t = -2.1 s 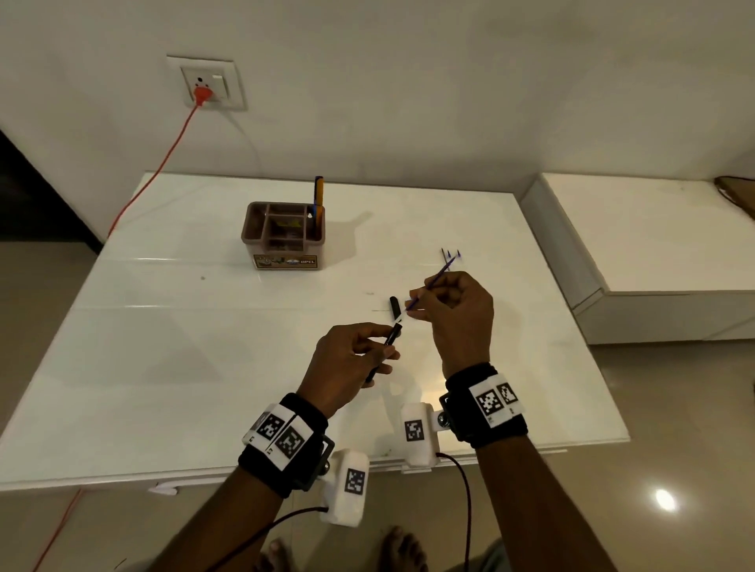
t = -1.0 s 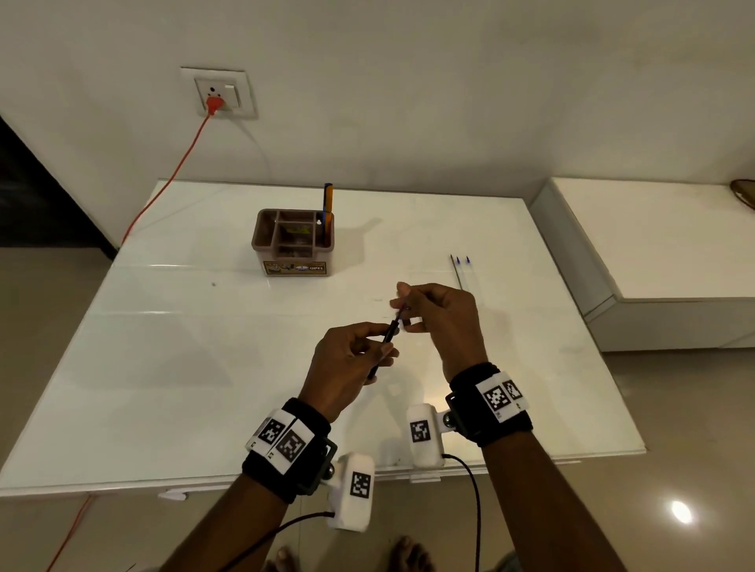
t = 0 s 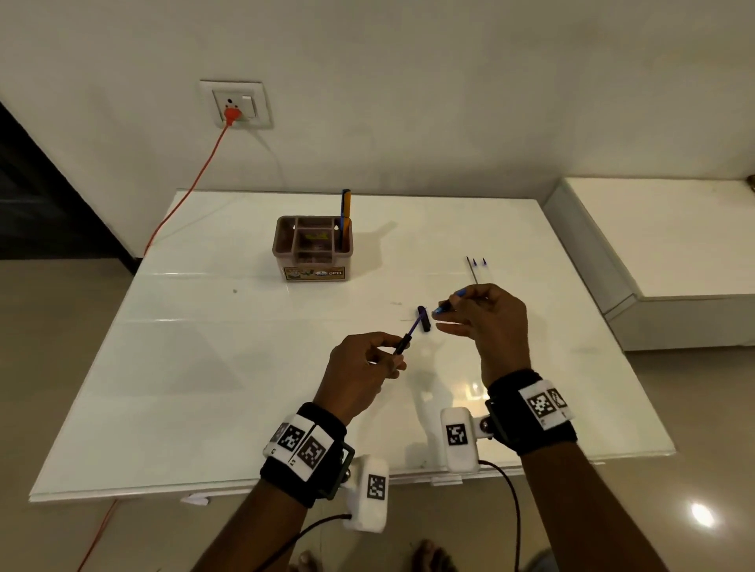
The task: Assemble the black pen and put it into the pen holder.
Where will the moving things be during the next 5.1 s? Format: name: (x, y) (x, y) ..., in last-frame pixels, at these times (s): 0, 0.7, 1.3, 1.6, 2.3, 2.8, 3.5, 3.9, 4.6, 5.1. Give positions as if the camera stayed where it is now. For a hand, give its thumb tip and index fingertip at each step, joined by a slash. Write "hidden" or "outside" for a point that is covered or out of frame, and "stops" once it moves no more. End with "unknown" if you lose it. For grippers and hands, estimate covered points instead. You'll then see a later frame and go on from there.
black pen barrel: (393, 356) (397, 358) (395, 354) (398, 357) (395, 351) (399, 351) (396, 353) (395, 351) (381, 343) (381, 342)
black pen grip with blue tip: (448, 303) (437, 297) (422, 317) (425, 328) (420, 328) (422, 331) (419, 327) (418, 329) (400, 305) (397, 304)
black pen cap: (423, 318) (423, 318) (423, 318) (423, 318) (423, 318) (423, 318) (423, 318) (423, 318) (423, 318) (423, 302)
left hand: (399, 354)/(409, 345) (402, 353)/(411, 344) (398, 351)/(406, 341) (399, 358)/(410, 345) (397, 352)/(407, 337) (401, 353)/(409, 340) (399, 353)/(406, 338) (400, 354)/(407, 339) (384, 343)/(393, 331) (387, 341)/(393, 330)
right hand: (457, 302)/(457, 301) (444, 295)/(446, 293) (419, 313)/(427, 313) (418, 312)/(432, 326) (415, 315)/(429, 323) (415, 310)/(438, 331) (408, 308)/(434, 329) (410, 308)/(439, 331) (420, 299)/(443, 309) (429, 306)/(426, 291)

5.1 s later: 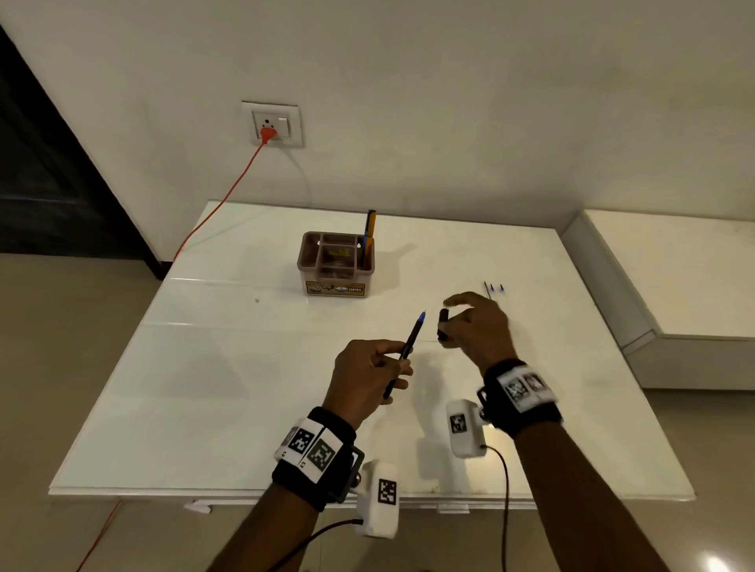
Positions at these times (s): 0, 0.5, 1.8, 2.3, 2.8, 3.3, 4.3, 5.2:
black pen barrel: (400, 362) (409, 375) (398, 344) (371, 228) (371, 233) stops
black pen grip with blue tip: (418, 326) (431, 340) hidden hidden hidden hidden hidden hidden
black pen cap: (442, 324) (451, 310) (418, 312) (383, 195) (379, 207) (375, 217) stops
bunch of spare pen refills: (495, 295) (495, 295) (495, 295) (495, 295) (495, 295) (495, 295) hidden (550, 323)
left hand: (406, 361)/(412, 350) (415, 371)/(420, 361) (403, 351)/(402, 334) (367, 342)/(358, 323) (347, 321)/(331, 293) (323, 277)/(310, 265) (421, 324)/(425, 294) (522, 348)/(525, 322)
right hand: (448, 329)/(445, 314) (450, 319)/(458, 297) (409, 326)/(421, 319) (374, 206)/(386, 204) (364, 239)/(374, 239) (365, 255)/(379, 261) (475, 296)/(493, 291) (544, 338)/(551, 337)

